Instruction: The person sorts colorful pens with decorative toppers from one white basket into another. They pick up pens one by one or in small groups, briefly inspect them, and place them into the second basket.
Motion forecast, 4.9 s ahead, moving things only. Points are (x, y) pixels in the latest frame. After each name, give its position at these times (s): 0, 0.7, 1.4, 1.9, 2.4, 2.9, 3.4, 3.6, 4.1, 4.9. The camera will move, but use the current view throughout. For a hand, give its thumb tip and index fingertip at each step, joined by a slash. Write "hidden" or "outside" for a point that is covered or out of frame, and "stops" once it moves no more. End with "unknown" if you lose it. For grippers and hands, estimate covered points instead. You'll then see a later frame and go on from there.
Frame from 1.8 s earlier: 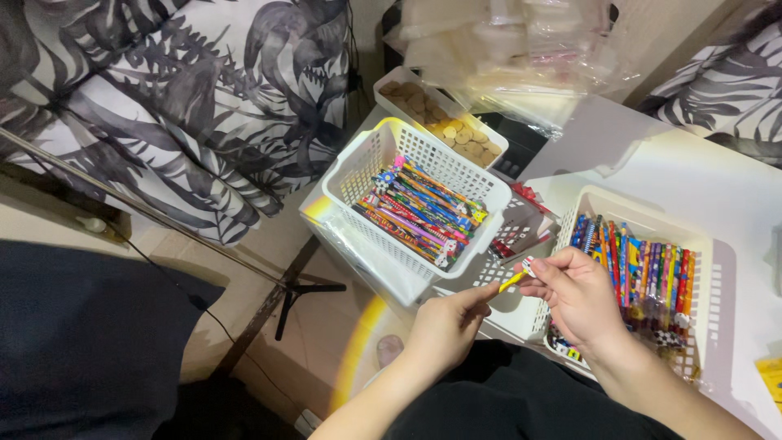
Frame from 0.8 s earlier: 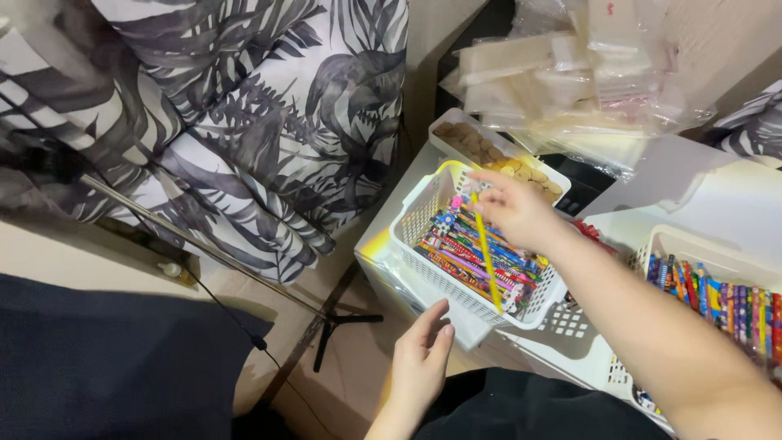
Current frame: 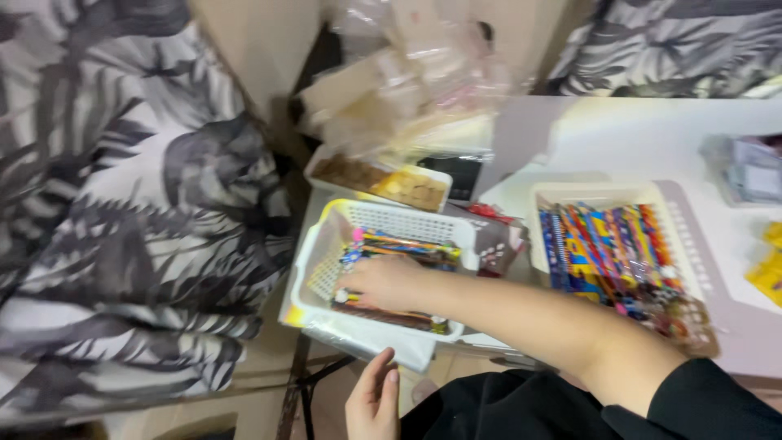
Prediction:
bunch of multicolored pencils: hidden (602, 237) (617, 232) (572, 294) (529, 327) (526, 348) (516, 357) (501, 362) (481, 366) (455, 360)
blue flower pencil topper: hidden hidden hidden hidden hidden (591, 289) (552, 283) (546, 289) (522, 291) (487, 294)
blue patterned pencil: hidden hidden hidden hidden (527, 312) (545, 335) (537, 340) (525, 341) (505, 345) (479, 337)
red patterned pencil: hidden hidden hidden hidden hidden (512, 346) (495, 353) (482, 360) (464, 365) (442, 358)
left hand: (394, 374)/(391, 351) (523, 351)/(522, 337) (606, 319)/(593, 295) (572, 268)/(588, 280) (540, 309)/(533, 305) (556, 345)/(539, 343) (548, 361)/(529, 357) (530, 366)/(514, 359) (508, 372)/(492, 363) (478, 367)/(464, 354)
right hand: (360, 301)/(338, 289) (598, 264)/(600, 226) (616, 251)/(603, 228) (607, 335)/(583, 307) (614, 328)/(605, 318) (604, 289)/(588, 282) (570, 282)/(554, 274) (562, 290)/(545, 279) (530, 285)/(519, 280) (492, 302)/(485, 288)

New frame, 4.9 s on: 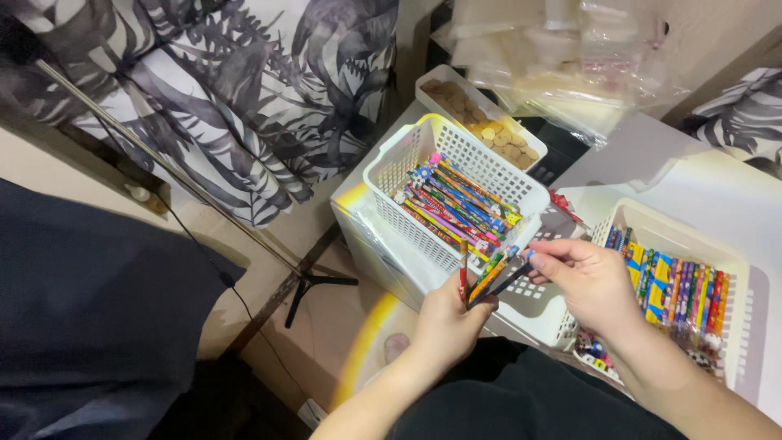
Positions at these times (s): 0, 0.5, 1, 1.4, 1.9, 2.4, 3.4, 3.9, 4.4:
bunch of multicolored pencils: (474, 288) (380, 275) (366, 287) (407, 278) (506, 300) (531, 321) (512, 315) (504, 311) (478, 292)
blue flower pencil topper: (529, 255) (546, 123) (412, 187) (410, 195) stops
blue patterned pencil: (501, 287) (497, 193) (455, 214) (445, 219) (445, 219) hidden hidden hidden hidden
round blue pencil topper: hidden hidden hidden hidden hidden (629, 307) (591, 292) (573, 287) (540, 259)
pink patterned pencil: hidden hidden (378, 281) (422, 273) (528, 297) (558, 329) (540, 318) (532, 314) (505, 292)
red patterned pencil: (463, 281) (374, 278) (354, 286) (397, 278) (497, 299) (521, 309) (499, 306) (493, 302) (468, 288)
left hand: (491, 303)/(484, 288) (391, 257)/(397, 250) (380, 265)/(380, 254) (425, 269)/(427, 260) (533, 305)/(527, 300) (559, 343)/(547, 339) (535, 334)/(530, 323) (523, 329)/(516, 324) (502, 305)/(498, 298)
right hand: (533, 260)/(532, 248) (525, 153)/(547, 123) (424, 197)/(414, 183) (490, 196)/(484, 176) (591, 355)/(589, 336) (633, 319)/(629, 296) (592, 299)/(586, 280) (578, 287)/(567, 272) (541, 269)/(538, 249)

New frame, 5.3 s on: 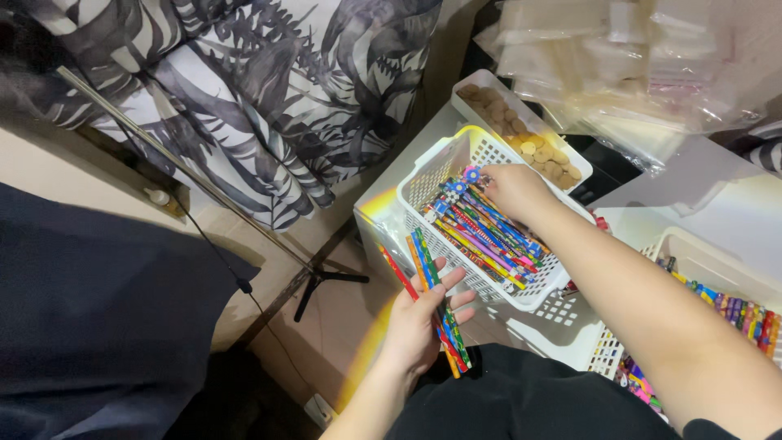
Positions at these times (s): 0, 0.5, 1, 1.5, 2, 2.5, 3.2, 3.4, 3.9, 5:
bunch of multicolored pencils: (431, 302) (510, 319) (578, 361) (577, 359) (570, 348) (566, 339) (502, 305) (458, 291) (430, 310) (553, 355)
green pencil topper: hidden hidden hidden (671, 319) (654, 309) (636, 310) (561, 262) (564, 194) (469, 182) hidden
green patterned pencil: (445, 302) (531, 300) (601, 352) (602, 353) (600, 343) (592, 337) (529, 294) (521, 255) (505, 226) (514, 217)
light blue patterned pencil: (436, 293) (522, 302) (596, 347) (596, 352) (588, 345) (583, 342) (518, 299) (470, 271) (435, 296) (573, 343)
orange patterned pencil: (433, 306) (506, 315) (576, 357) (577, 349) (571, 340) (569, 329) (504, 294) (460, 281) (431, 309) (557, 356)
red patterned pencil: (418, 302) (498, 319) (568, 359) (566, 358) (555, 341) (554, 334) (490, 304) (452, 296) (419, 311) (540, 351)
left hand: (442, 283)/(445, 261) (538, 322)/(532, 309) (610, 365)/(607, 361) (612, 370)/(601, 364) (597, 363)/(588, 357) (587, 360)/(586, 349) (527, 316)/(524, 315) (479, 280)/(480, 270) (444, 287)/(447, 269) (575, 360)/(575, 343)
right hand: (489, 188)/(481, 170) (638, 239)/(636, 221) (621, 360)/(615, 349) (677, 328)/(680, 308) (666, 310)/(659, 304) (643, 309)/(637, 302) (556, 284)/(560, 255) (548, 222)/(563, 176) (479, 188)/(468, 169) (609, 396)/(599, 371)

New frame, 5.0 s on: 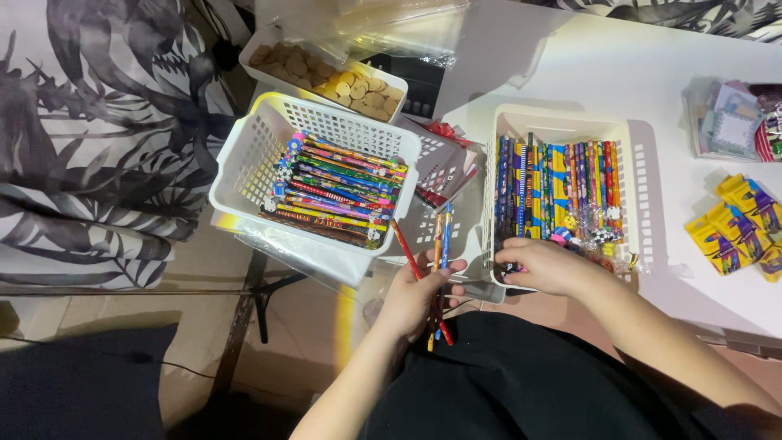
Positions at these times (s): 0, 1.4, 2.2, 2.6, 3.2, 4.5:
bunch of multicolored pencils: (433, 276) (468, 273) (436, 264) (413, 266) (274, 273) (309, 263)
purple pencil topper: hidden (512, 213) (490, 212) (466, 219) (365, 116) hidden
light blue patterned pencil: (445, 257) (491, 257) (462, 247) (440, 251) (343, 201) hidden
white character pencil topper: hidden (533, 238) hidden hidden hidden (350, 180)
orange patterned pencil: (436, 275) (477, 265) (448, 253) (426, 255) hidden (333, 232)
red patterned pencil: (420, 279) (451, 268) (429, 261) (408, 261) (271, 279) (303, 262)
left hand: (449, 272)/(449, 255) (484, 279)/(481, 271) (446, 278)/(449, 283) (421, 285)/(420, 289) (281, 257)/(278, 229) (326, 263)/(321, 245)
right hand: (506, 282)/(494, 264) (521, 220)/(511, 214) (490, 229)/(494, 223) (468, 233)/(468, 234) (353, 133)/(343, 131) (353, 179)/(353, 164)

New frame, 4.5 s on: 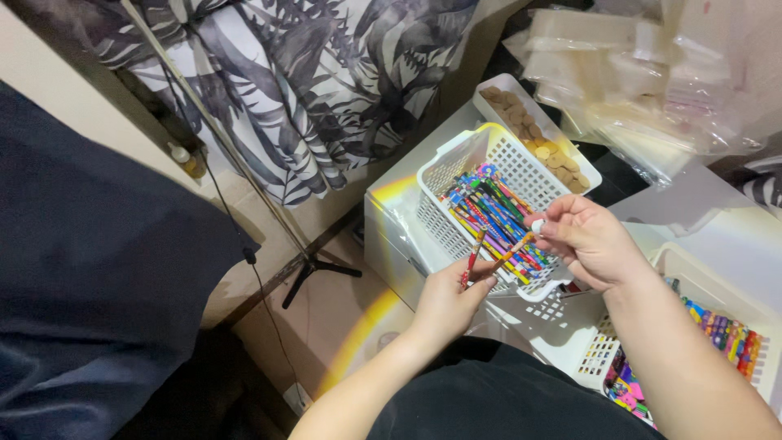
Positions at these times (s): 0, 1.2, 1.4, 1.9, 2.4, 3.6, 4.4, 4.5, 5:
white character pencil topper: (539, 227) (532, 227) (565, 180) (483, 175) hidden hidden hidden hidden hidden
orange patterned pencil: (503, 259) (509, 259) (522, 243) (520, 228) hidden hidden hidden hidden hidden
red patterned pencil: (469, 268) (481, 263) (476, 261) (434, 250) (490, 281) (611, 325) (606, 337) (603, 333) (589, 320)
round pink pencil topper: hidden hidden hidden hidden hidden (653, 385) (648, 324) (646, 319) (627, 307)
yellow pencil topper: hidden hidden hidden hidden hidden hidden (651, 344) (650, 341) (630, 327)
left hand: (491, 279)/(493, 263) (507, 276)/(509, 266) (494, 258)/(502, 238) (454, 255)/(449, 239) (501, 290)/(509, 284) (603, 345)/(611, 324) (586, 355)/(600, 333) (582, 350)/(597, 330) (564, 338)/(577, 317)
right hand: (545, 228)/(549, 216) (522, 251)/(535, 221) (544, 198)/(575, 168) (490, 192)/(483, 167) (551, 230)/(552, 209) (646, 399)/(653, 393) (656, 319)/(656, 322) (654, 318)/(657, 320) (634, 305)/(638, 312)

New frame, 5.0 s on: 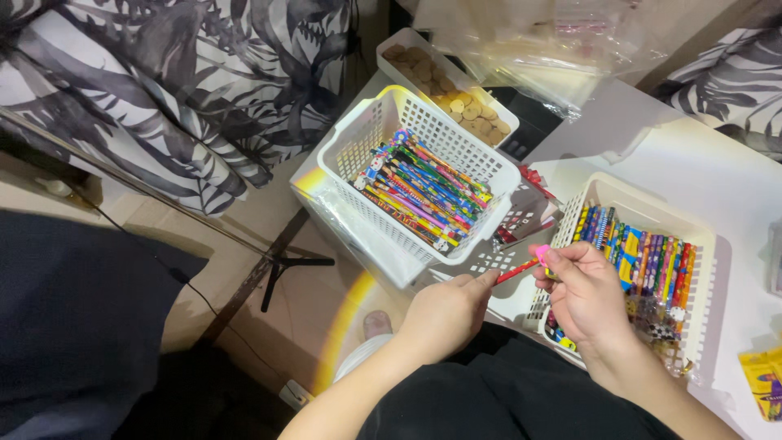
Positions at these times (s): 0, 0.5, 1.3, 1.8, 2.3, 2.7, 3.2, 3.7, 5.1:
red patterned pencil: (513, 273) (482, 251) (410, 221) (400, 222) (400, 222) (400, 222) (400, 222) (400, 222) hidden
round pink pencil topper: (542, 253) (510, 230) (357, 188) stops
yellow pencil topper: (550, 271) hidden hidden (486, 248) (507, 303) (520, 296) (523, 296) (520, 278) (441, 243)
bunch of blue and purple patterned pencils: hidden hidden hidden hidden (604, 264) (603, 259) (607, 263) (630, 261) (516, 285)
left hand: (485, 297)/(496, 273) (466, 277)/(474, 248) (404, 273)/(394, 242) (461, 260)/(476, 249) (513, 306)/(517, 280) (525, 301)/(530, 293) (524, 297)/(526, 294) (523, 281)/(522, 270) (444, 251)/(440, 240)
right hand: (551, 249)/(556, 255) (489, 254)/(515, 228) (371, 199)/(353, 182) (465, 247)/(462, 220) (612, 270)/(611, 257) (577, 267)/(607, 246) (576, 274)/(606, 268) (618, 269)/(615, 284) (506, 300)/(498, 291)

